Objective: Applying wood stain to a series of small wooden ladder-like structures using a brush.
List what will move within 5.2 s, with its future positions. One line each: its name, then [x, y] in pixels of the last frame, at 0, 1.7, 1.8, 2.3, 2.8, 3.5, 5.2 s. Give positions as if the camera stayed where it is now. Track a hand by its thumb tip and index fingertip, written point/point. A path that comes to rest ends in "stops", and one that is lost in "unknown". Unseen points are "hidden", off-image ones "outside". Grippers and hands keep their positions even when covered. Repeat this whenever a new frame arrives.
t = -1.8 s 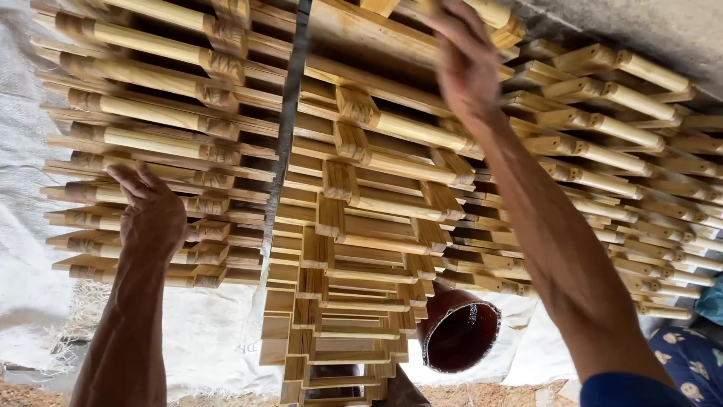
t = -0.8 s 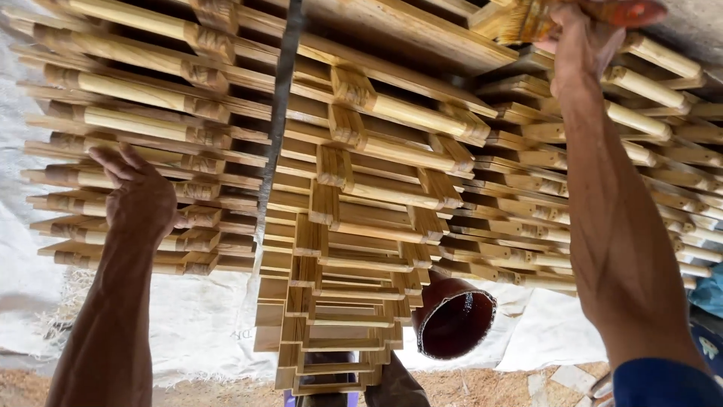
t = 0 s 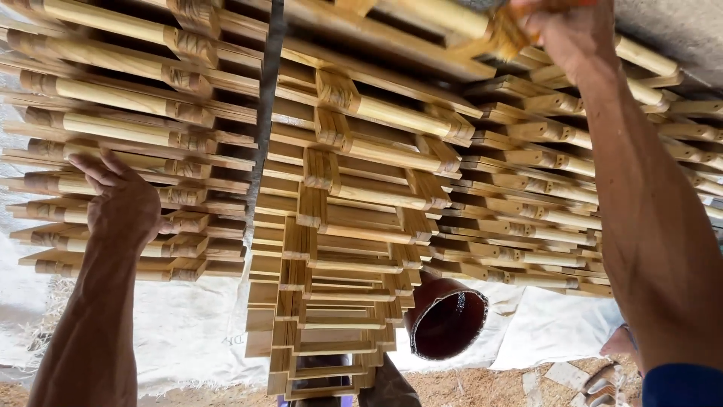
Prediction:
paintbrush with red-orange handle: [537, 14] [341, 21] [349, 9] [416, 89] [468, 95] [411, 45] [452, 320]
left hand: [127, 215]/[99, 149] [121, 194]/[96, 146] [121, 192]/[94, 145] [125, 190]/[100, 150] [139, 196]/[104, 148] [124, 203]/[101, 146] unknown
right hand: [534, 25]/[528, 2] [353, 4]/[352, 0] outside [411, 125]/[399, 83] [450, 85]/[448, 75] [400, 39]/[392, 28] [445, 305]/[453, 305]

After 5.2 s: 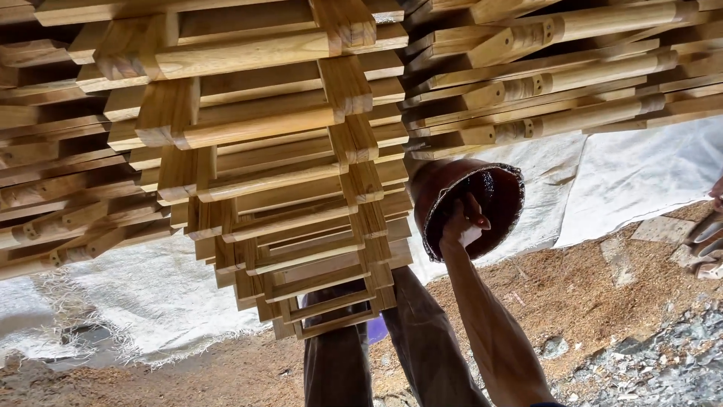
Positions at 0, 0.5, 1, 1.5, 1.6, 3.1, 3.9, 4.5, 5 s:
paintbrush with red-orange handle: [472, 213] [475, 211] [498, 233] [517, 240] [518, 202] outside outside outside outside
right hand: [459, 197]/[471, 194] [462, 197]/[473, 193] [497, 228]/[504, 218] [516, 236]/[535, 220] [515, 191]/[534, 178] outside outside outside outside

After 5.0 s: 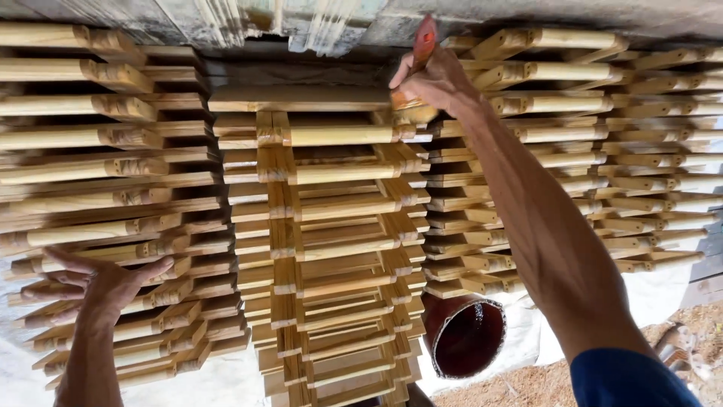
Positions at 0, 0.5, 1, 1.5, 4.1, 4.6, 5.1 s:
paintbrush with red-orange handle: [418, 74] [400, 80] [349, 85] [261, 86] [477, 336] [472, 340] [492, 354]
right hand: [402, 97]/[387, 86] [392, 108]/[380, 100] [332, 104]/[320, 98] [253, 99]/[238, 98] [465, 325]/[477, 323] [467, 330]/[477, 324] [492, 354]/[493, 343]

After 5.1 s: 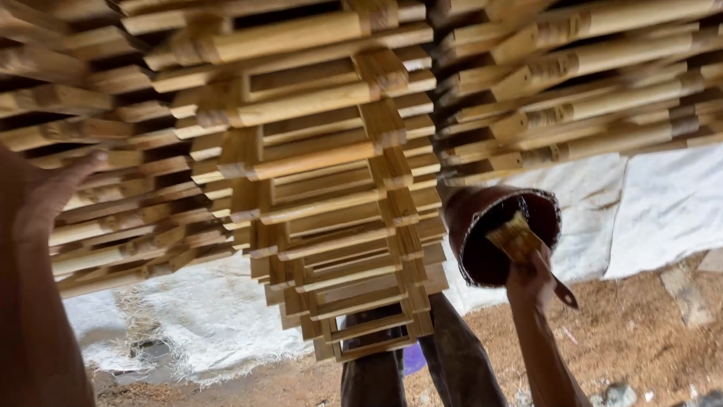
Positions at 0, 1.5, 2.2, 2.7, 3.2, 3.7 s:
paintbrush with red-orange handle: [531, 256] outside outside outside outside outside
right hand: [531, 256]/[533, 242] outside outside outside outside outside

